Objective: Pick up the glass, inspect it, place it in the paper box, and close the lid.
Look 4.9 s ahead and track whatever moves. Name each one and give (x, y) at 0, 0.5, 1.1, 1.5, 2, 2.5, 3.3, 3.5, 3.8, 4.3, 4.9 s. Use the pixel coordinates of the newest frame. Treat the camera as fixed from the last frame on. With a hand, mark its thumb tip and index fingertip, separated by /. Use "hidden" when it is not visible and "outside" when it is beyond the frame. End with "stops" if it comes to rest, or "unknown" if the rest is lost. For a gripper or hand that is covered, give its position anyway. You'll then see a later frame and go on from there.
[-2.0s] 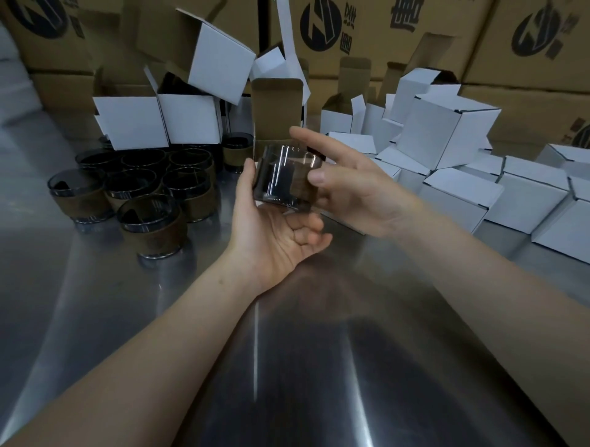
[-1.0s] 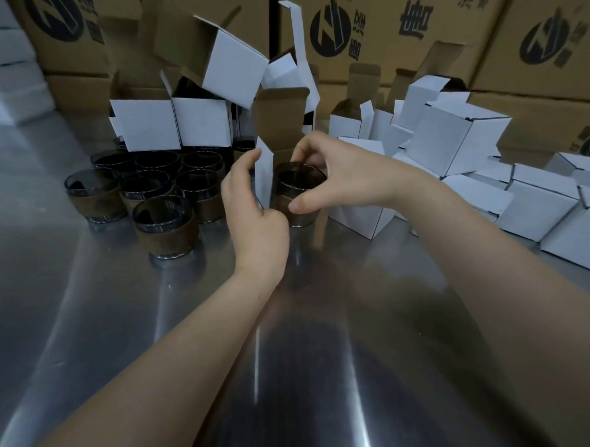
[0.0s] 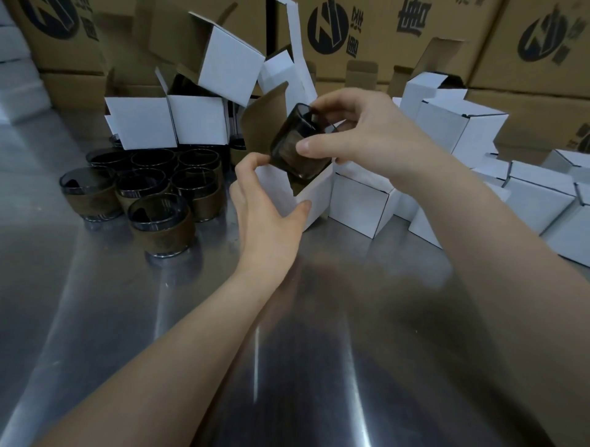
smoked glass with brown sleeve: (302, 145) (306, 157) (305, 167) (297, 184) hidden hidden hidden hidden hidden hidden hidden
white paper box: (297, 192) (301, 192) (300, 197) (300, 202) stops
left hand: (310, 201)/(272, 157) (319, 201)/(280, 154) (310, 206)/(283, 149) (293, 198)/(283, 151) (273, 190)/(272, 158) (273, 190)/(263, 149) (293, 188)/(291, 161) (289, 179)/(293, 165) (289, 187)/(298, 172) (287, 185)/(298, 177) (285, 184)/(267, 164)
right hand: (297, 141)/(306, 107) (301, 174)/(285, 134) (297, 192)/(298, 176) (308, 167)/(295, 137) (316, 143)/(336, 84) (324, 104)/(316, 103) (309, 168)/(306, 158) (310, 172)/(307, 160) (308, 182)/(308, 170) (310, 182)/(306, 184) (306, 187)/(311, 183)

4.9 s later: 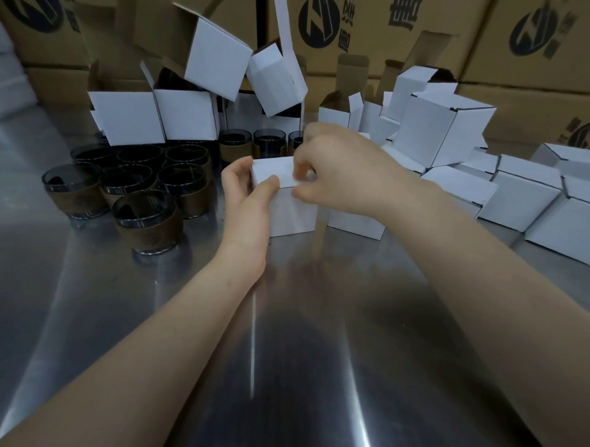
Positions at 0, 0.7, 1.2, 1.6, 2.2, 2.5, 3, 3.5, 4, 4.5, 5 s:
white paper box: (287, 200) (311, 190) (331, 183) (337, 178) (357, 162) stops
smoked glass with brown sleeve: (269, 145) (269, 145) (269, 145) (269, 145) (269, 145) (263, 147) (264, 157) (261, 182) (267, 170) (268, 158) (270, 162)
left hand: (273, 179)/(255, 159) (270, 185)/(280, 174) (272, 195)/(285, 180) (273, 195)/(286, 180) (255, 200)/(270, 183) (255, 199)/(273, 187) (255, 197)/(271, 182) (284, 201)/(245, 162) (284, 178)/(243, 161) (250, 168)/(274, 161) (254, 160)/(279, 156)
right hand: (295, 182)/(300, 178) (300, 183)/(315, 152) (336, 176)/(347, 161) (347, 171)/(354, 147) (274, 164)/(268, 139) (270, 157)/(274, 131) (273, 155)/(273, 149) (268, 175)/(274, 172) (302, 163)/(296, 146) (295, 163)/(287, 142) (275, 177)/(284, 150)

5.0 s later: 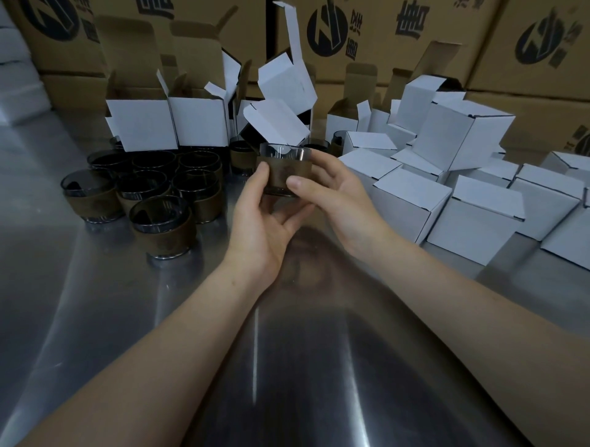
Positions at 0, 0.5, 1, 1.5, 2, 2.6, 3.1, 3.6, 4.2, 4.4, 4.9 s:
smoked glass with brown sleeve: (285, 170) (301, 170) (286, 172) (292, 170) (284, 163) (292, 164) (300, 168) (331, 152) (363, 120) (346, 131) (329, 147)
white paper box: (276, 126) (276, 126) (276, 126) (276, 126) (276, 126) (276, 126) (276, 126) (286, 169) (303, 165) (286, 168) (281, 180)
left hand: (268, 167)/(291, 164) (280, 169)/(286, 169) (309, 196)/(286, 163) (316, 198)/(277, 147) (270, 155)/(306, 161) (256, 152)/(312, 158) (305, 173)/(275, 154) (268, 196)/(250, 167) (273, 167)/(254, 150) (271, 174)/(252, 152) (313, 195)/(271, 142)
right hand: (288, 184)/(296, 158) (281, 183)/(321, 136) (284, 208)/(303, 146) (290, 198)/(304, 141) (276, 192)/(300, 144) (269, 187)/(305, 139) (275, 190)/(298, 149) (304, 161)/(330, 139) (349, 120)/(348, 116) (329, 133)/(337, 125) (311, 147)/(314, 142)

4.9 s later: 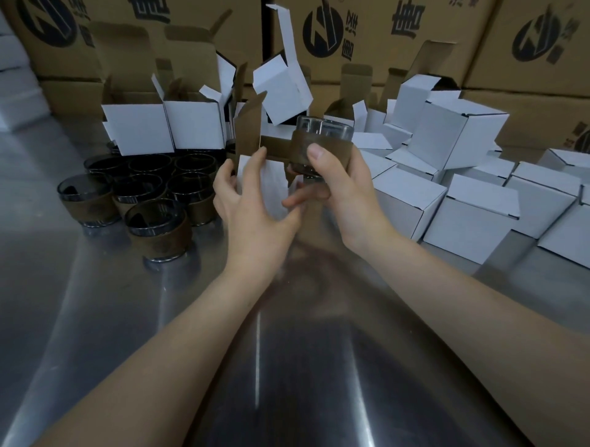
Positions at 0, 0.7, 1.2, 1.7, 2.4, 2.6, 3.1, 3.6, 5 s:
smoked glass with brown sleeve: (321, 148) (303, 133) (303, 159) (306, 170) (332, 177) (331, 177) (301, 191) hidden hidden
white paper box: (272, 182) (290, 197) (300, 206) (306, 210) (318, 203) (316, 202) (300, 211) (292, 212) (296, 208)
left hand: (307, 196)/(264, 144) (295, 203)/(263, 153) (303, 214)/(274, 164) (309, 214)/(283, 161) (322, 224)/(319, 171) (323, 222)/(316, 169) (296, 207)/(282, 156) (276, 193)/(267, 164) (290, 185)/(300, 171)
right hand: (303, 149)/(307, 144) (288, 157)/(311, 107) (292, 179)/(299, 129) (294, 193)/(298, 150) (322, 211)/(318, 179) (319, 211)/(325, 189) (310, 176)/(303, 140) (304, 182)/(295, 192) (298, 190)/(303, 176)

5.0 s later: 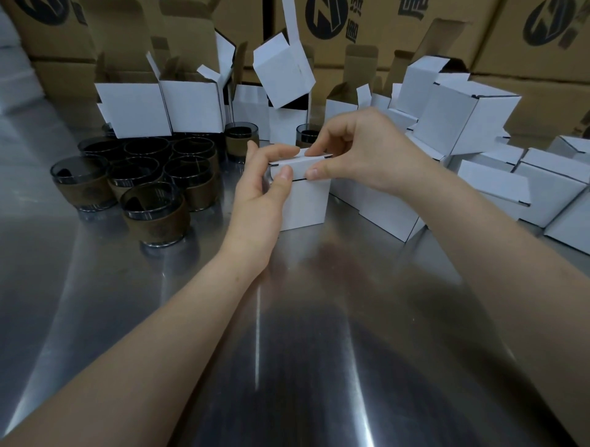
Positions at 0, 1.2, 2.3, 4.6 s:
white paper box: (298, 192) (296, 189) (363, 110) (396, 116)
white paper box: (191, 106) (191, 106) (191, 106) (207, 98)
left hand: (291, 168)/(302, 154) (279, 176)/(281, 142) (264, 176)/(285, 177) (260, 183)/(259, 163)
right hand: (300, 173)/(305, 159) (307, 176)/(306, 174) (351, 89)/(379, 64) (242, 82)/(226, 76)

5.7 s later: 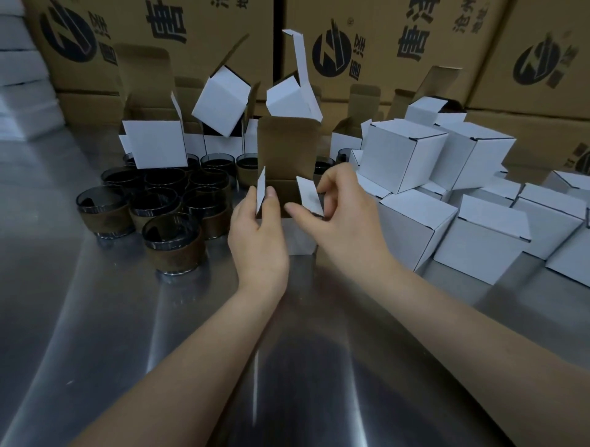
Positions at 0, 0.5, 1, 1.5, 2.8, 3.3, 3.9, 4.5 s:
white paper box: (290, 221) (294, 227) (290, 225) (299, 223) (292, 178) stops
smoked glass with brown sleeve: (207, 213) (207, 213) (207, 213) (207, 213) (263, 198) (305, 200) (309, 209) (314, 212)
left hand: (265, 188)/(269, 180) (259, 185)/(279, 230) (238, 203)/(238, 185) (260, 186)/(238, 167) (274, 193)/(261, 202) (324, 207)/(283, 167) (313, 236)/(296, 182) (301, 243)/(297, 185)
right hand: (286, 204)/(320, 193) (337, 189)/(327, 174) (338, 197)/(335, 178) (351, 192)/(333, 184) (295, 223)/(297, 185) (294, 227)/(309, 186) (303, 241)/(316, 187) (298, 240)/(318, 190)

